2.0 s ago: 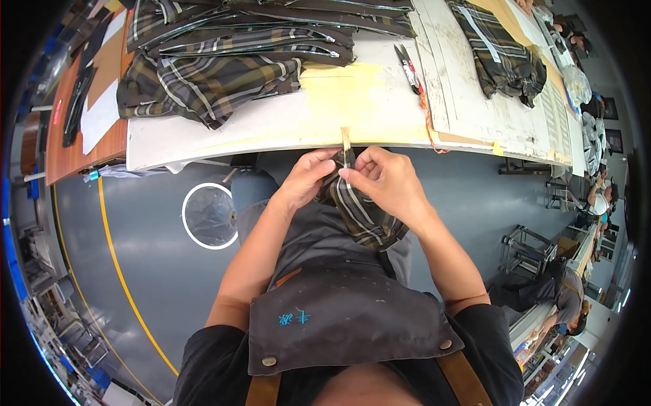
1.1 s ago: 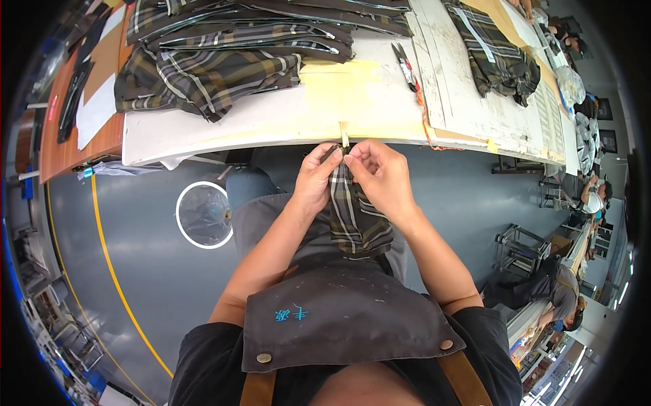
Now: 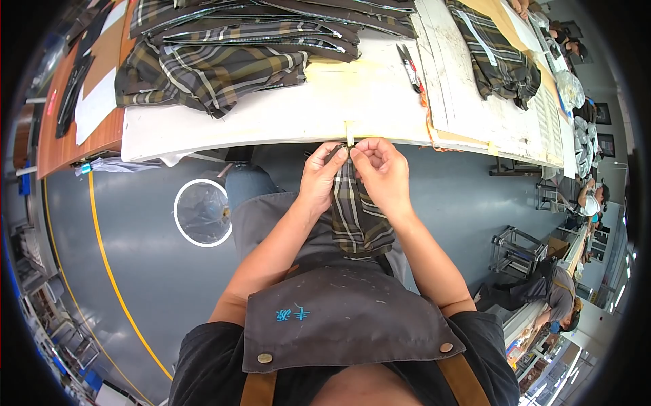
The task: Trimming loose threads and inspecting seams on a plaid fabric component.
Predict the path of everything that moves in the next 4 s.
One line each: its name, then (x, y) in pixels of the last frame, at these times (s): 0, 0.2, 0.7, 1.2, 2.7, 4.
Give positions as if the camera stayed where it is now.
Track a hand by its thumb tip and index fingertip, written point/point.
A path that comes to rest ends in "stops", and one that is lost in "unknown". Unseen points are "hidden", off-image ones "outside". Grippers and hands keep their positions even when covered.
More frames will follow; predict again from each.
plaid zippered fabric piece: (358, 208) (358, 208) (358, 208) (358, 208) (371, 256) (385, 266)
left hand: (342, 151)/(346, 148) (344, 152)/(346, 147) (342, 151)/(346, 148) (337, 147)/(341, 144) (337, 266)/(356, 231) (353, 254)/(381, 231)
right hand: (355, 150)/(357, 151) (350, 149)/(355, 151) (348, 153)/(349, 150) (356, 163)/(352, 155) (407, 266)/(406, 261) (397, 253)/(413, 247)

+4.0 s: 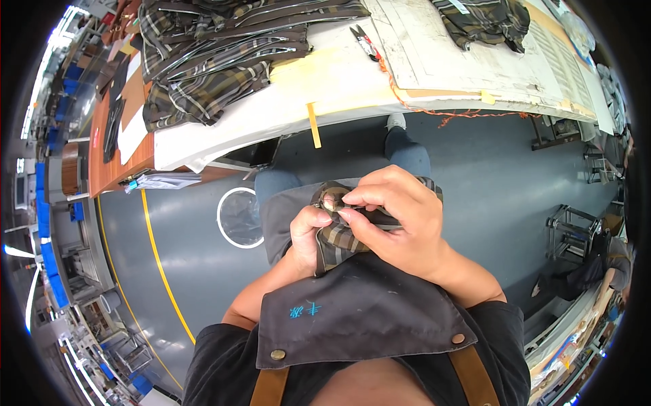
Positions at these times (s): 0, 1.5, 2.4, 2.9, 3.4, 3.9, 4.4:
plaid zippered fabric piece: (344, 225) (339, 192) (342, 196) (342, 193) (340, 193) (344, 198) (352, 211)
left hand: (315, 217)/(347, 195) (347, 207)/(352, 187) (349, 204)/(360, 189) (353, 204)/(361, 188) (353, 201)/(361, 186) (355, 210)/(364, 194) (339, 205)/(359, 185)
right hand: (349, 209)/(354, 197) (382, 200)/(382, 189) (384, 206)/(382, 192) (386, 206)/(386, 192) (384, 203)/(385, 189) (395, 193)/(390, 187) (367, 204)/(370, 189)

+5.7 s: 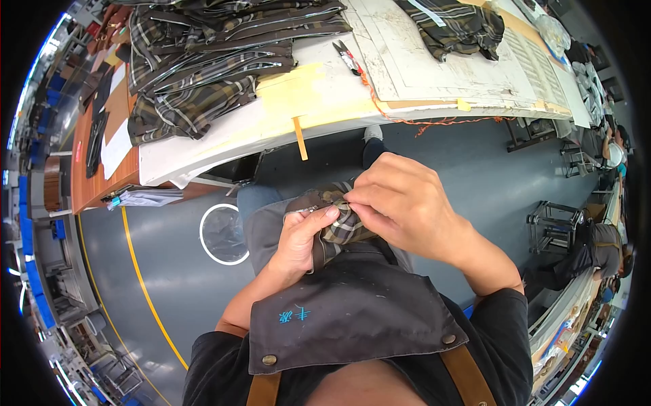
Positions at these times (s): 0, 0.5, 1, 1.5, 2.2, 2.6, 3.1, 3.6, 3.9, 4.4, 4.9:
plaid zippered fabric piece: (339, 218) (337, 219) (332, 220) (340, 232) (348, 227) (330, 216) (316, 218) (329, 228) (331, 233) (335, 234) (337, 242)
left hand: (330, 211)/(339, 193) (331, 208)/(340, 191) (330, 207)/(338, 191) (329, 210)/(343, 200) (321, 202)/(343, 191) (304, 195)/(330, 183) (295, 198)/(323, 185) (296, 206)/(333, 188) (295, 213)/(337, 188) (301, 214)/(340, 192) (287, 216)/(327, 195)
right hand: (362, 206)/(363, 196) (364, 204)/(364, 196) (363, 202)/(366, 197) (370, 205)/(369, 200) (351, 203)/(342, 189) (349, 203)/(345, 192) (337, 218)/(330, 211) (325, 218)/(310, 180) (331, 223)/(314, 192) (318, 216)/(311, 198) (351, 235)/(341, 196)

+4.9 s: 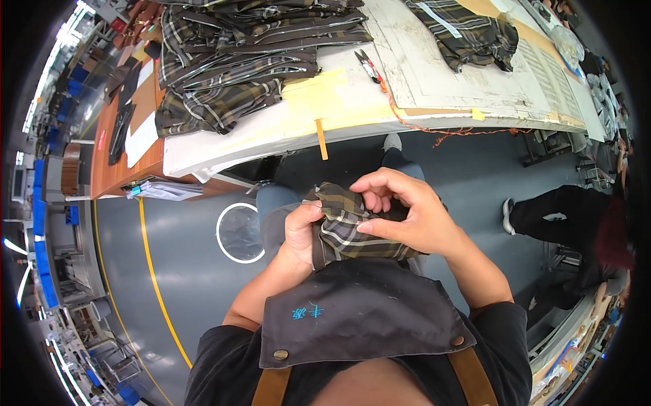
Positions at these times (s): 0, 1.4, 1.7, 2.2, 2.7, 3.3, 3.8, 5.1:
plaid zippered fabric piece: (351, 228) (363, 231) (338, 215) (337, 186) outside outside stops
plaid zippered fabric piece: (470, 37) (470, 37) (470, 37) (470, 37) (470, 37) outside (371, 172) (343, 194)
left hand: (305, 207)/(344, 191) (337, 204)/(360, 205) (369, 246)/(373, 199) (257, 181)/(243, 172) outside outside (441, 158)/(431, 117) (304, 194)/(295, 179)
right hand: (365, 229)/(357, 192) (374, 226)/(354, 164) (376, 231)/(368, 193) (412, 90)/(407, 89) outside unknown

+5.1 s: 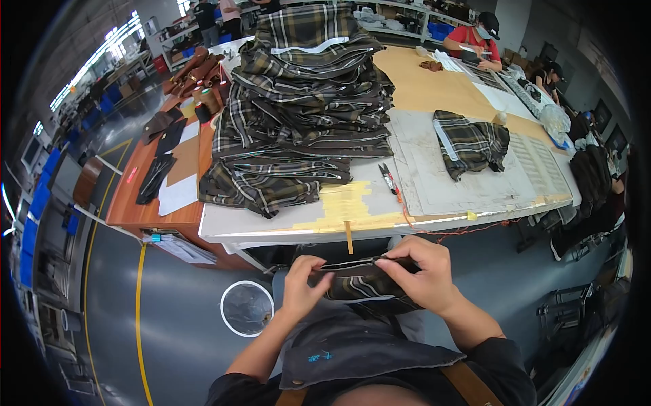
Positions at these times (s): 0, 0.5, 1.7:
plaid zippered fabric piece: (364, 282) (364, 282) (352, 290)
left hand: (329, 280)/(323, 267) (358, 284)/(360, 272) (350, 285)/(360, 277)
right hand: (382, 263)/(390, 256) (382, 276)/(387, 265) (374, 278)/(373, 270)

